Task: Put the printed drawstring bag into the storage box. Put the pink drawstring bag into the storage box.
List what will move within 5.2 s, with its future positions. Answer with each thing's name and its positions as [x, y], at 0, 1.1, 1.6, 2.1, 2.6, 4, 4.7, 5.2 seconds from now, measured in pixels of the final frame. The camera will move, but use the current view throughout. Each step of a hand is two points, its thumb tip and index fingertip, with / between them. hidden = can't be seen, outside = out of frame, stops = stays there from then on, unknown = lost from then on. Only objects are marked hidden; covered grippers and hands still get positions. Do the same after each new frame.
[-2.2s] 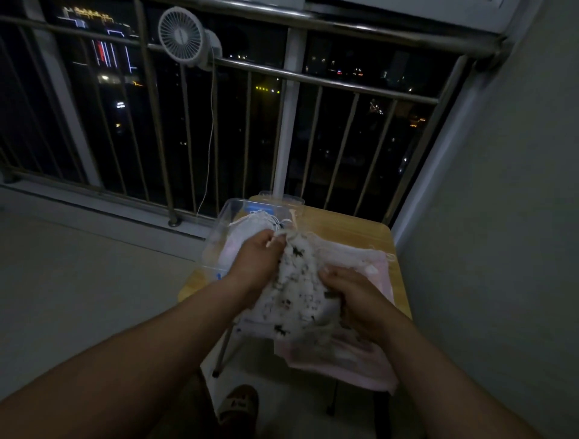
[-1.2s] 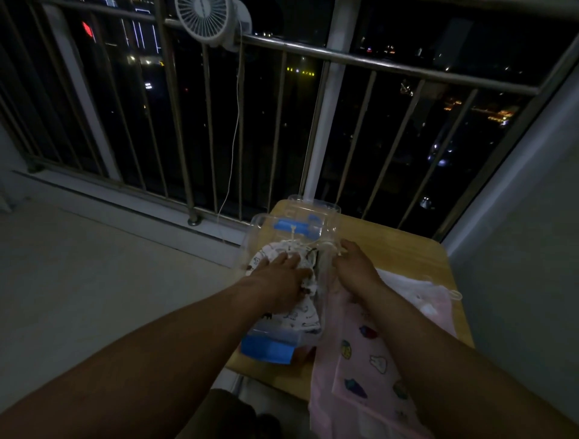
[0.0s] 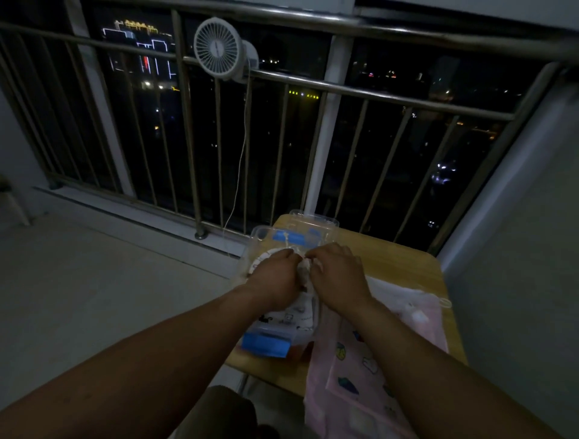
white cat-print drawstring bag: [297, 306] [284, 291] stops
pink fruit-print drawstring bag: [365, 364] [379, 369] [391, 367] [386, 370] [399, 368] outside outside outside
left hand: [299, 277]/[299, 265] [363, 309]/[360, 304] [365, 322]/[363, 321] [368, 337]/[360, 332] [385, 302]/[383, 308] [382, 324]/[400, 340] [398, 338]/[404, 348] [450, 321]/[439, 346]
right hand: [313, 264]/[306, 254] [412, 322]/[410, 319] [431, 341]/[423, 340] [417, 338]/[416, 337] [424, 321]/[417, 306] [492, 382]/[474, 380] [495, 392]/[513, 410] [457, 350]/[440, 342]

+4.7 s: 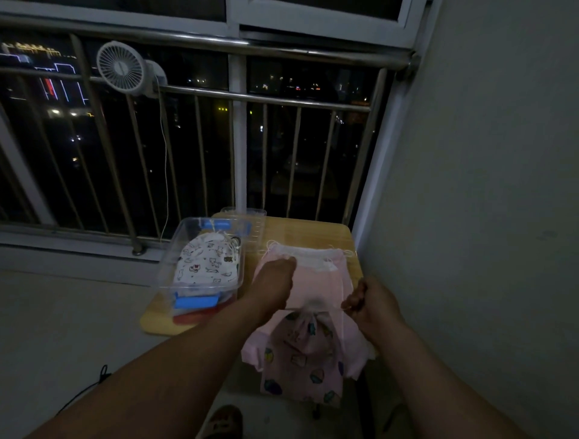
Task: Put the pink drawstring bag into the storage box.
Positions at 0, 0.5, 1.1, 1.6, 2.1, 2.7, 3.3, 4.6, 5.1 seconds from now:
pink fruit-print drawstring bag: [304, 355] [300, 343] [291, 348] [277, 356] [272, 355] [272, 355] [277, 366] [297, 337] [292, 325]
left hand: [292, 266]/[299, 274] [316, 241]/[316, 262] [285, 240]/[294, 253] [315, 253]/[321, 267] [297, 289]/[289, 297] [304, 299]/[301, 302] [298, 298]/[293, 310] [284, 288]/[287, 297] [286, 274]/[290, 284]
right hand: [357, 285]/[362, 289] [325, 260]/[316, 259] [304, 287]/[299, 292] [300, 296]/[291, 298] [305, 297]/[301, 302] [304, 296]/[298, 297] [298, 296]/[292, 298] [313, 279]/[308, 288] [314, 258]/[308, 266]

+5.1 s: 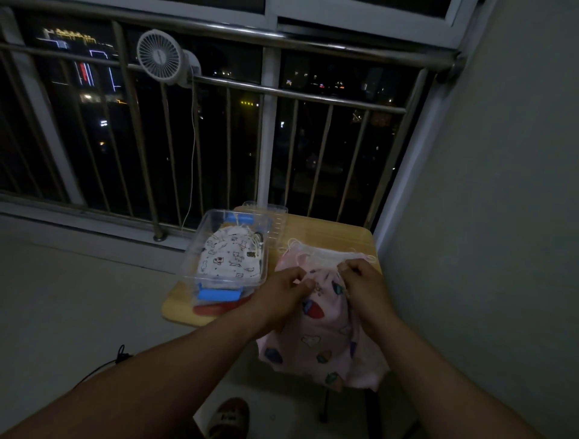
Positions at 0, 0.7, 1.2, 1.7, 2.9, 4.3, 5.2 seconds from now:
pink fruit-print drawstring bag: [314, 328] [237, 243] [231, 253] [241, 256] [216, 236] [231, 253] [231, 253]
translucent white drawstring bag: hidden hidden hidden hidden [304, 279] [339, 285] [317, 320]
left hand: [311, 275]/[314, 285] [224, 203]/[208, 189] [232, 263]/[239, 246] [233, 248]/[235, 231] [268, 231]/[270, 219] [330, 256]/[333, 262] [287, 255]/[312, 262]
right hand: [341, 261]/[334, 269] [258, 217]/[258, 225] [232, 265]/[238, 265] [269, 227]/[266, 229] [311, 239]/[311, 250] [360, 276]/[350, 270] [360, 270]/[349, 273]

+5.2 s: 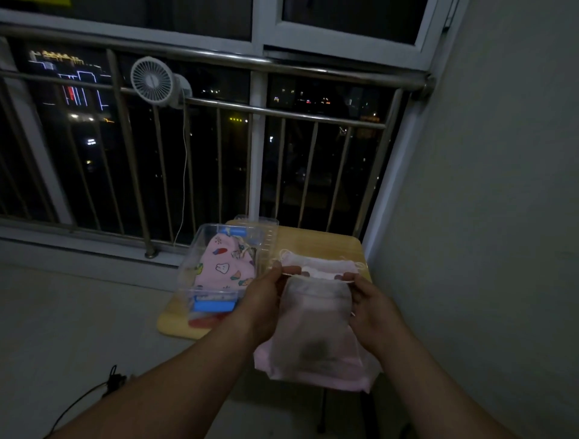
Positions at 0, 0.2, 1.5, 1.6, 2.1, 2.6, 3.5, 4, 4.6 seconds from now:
translucent white drawstring bag: [310, 326] [311, 334] [311, 338] [313, 341] [299, 346] [304, 351] stops
left hand: [280, 265]/[303, 271] [275, 268]/[281, 278] [327, 243]/[327, 267] [326, 245]/[328, 265] [314, 250]/[328, 269] [326, 290]/[330, 290] [314, 299]/[317, 308] [318, 302]/[313, 306] [317, 304]/[312, 305]
right hand: [349, 277]/[339, 280] [362, 289]/[363, 291] [318, 282]/[310, 286] [317, 282]/[311, 286] [317, 302]/[310, 307] [327, 299]/[319, 304] [316, 294]/[313, 299] stops

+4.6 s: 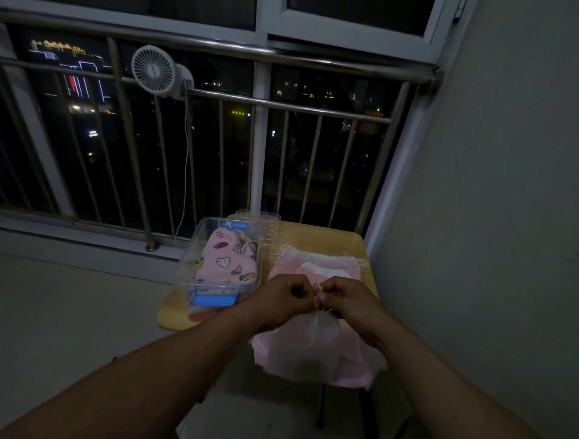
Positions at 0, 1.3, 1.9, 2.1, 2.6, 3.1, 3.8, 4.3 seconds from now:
translucent white drawstring bag: [303, 346] [317, 339] [299, 313] [275, 291] [228, 255] [234, 280] [237, 284] [228, 261]
left hand: [318, 300]/[314, 301] [306, 284]/[306, 295] [290, 262]/[293, 274] [260, 243]/[263, 257] [213, 243]/[206, 223] [238, 278]/[241, 261] [260, 246]/[262, 242] [313, 278]/[307, 277]
right hand: [318, 292]/[313, 296] [336, 280]/[330, 281] [328, 266]/[321, 273] [301, 273]/[296, 284] [257, 236]/[264, 226] [243, 282]/[238, 265] [322, 273]/[315, 271] [351, 294]/[358, 291]

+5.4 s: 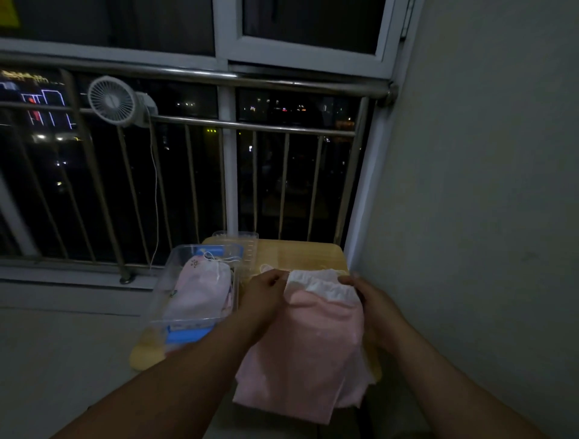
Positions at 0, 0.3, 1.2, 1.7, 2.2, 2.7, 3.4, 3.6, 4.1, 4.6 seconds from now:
plain pink drawstring bag with white top: [303, 348] [297, 356] [304, 381] [303, 376] [288, 374] [280, 383] [287, 396] [279, 396] [283, 402] [293, 407]
left hand: [284, 272]/[297, 276] [285, 265]/[297, 282] [275, 270]/[277, 284] [314, 254]/[322, 267] [298, 253]/[300, 272] [312, 255]/[321, 265] [300, 317]/[301, 310] [295, 317]/[299, 322] [291, 321]/[295, 318] [296, 337]/[288, 336]
right hand: [346, 274]/[334, 281] [339, 285]/[327, 289] [363, 276]/[369, 285] [348, 243]/[338, 256] [308, 297]/[299, 304] [298, 312]/[292, 321] [303, 320]/[299, 331] [300, 321]/[299, 332] [305, 327]/[303, 333] [302, 333]/[304, 350]

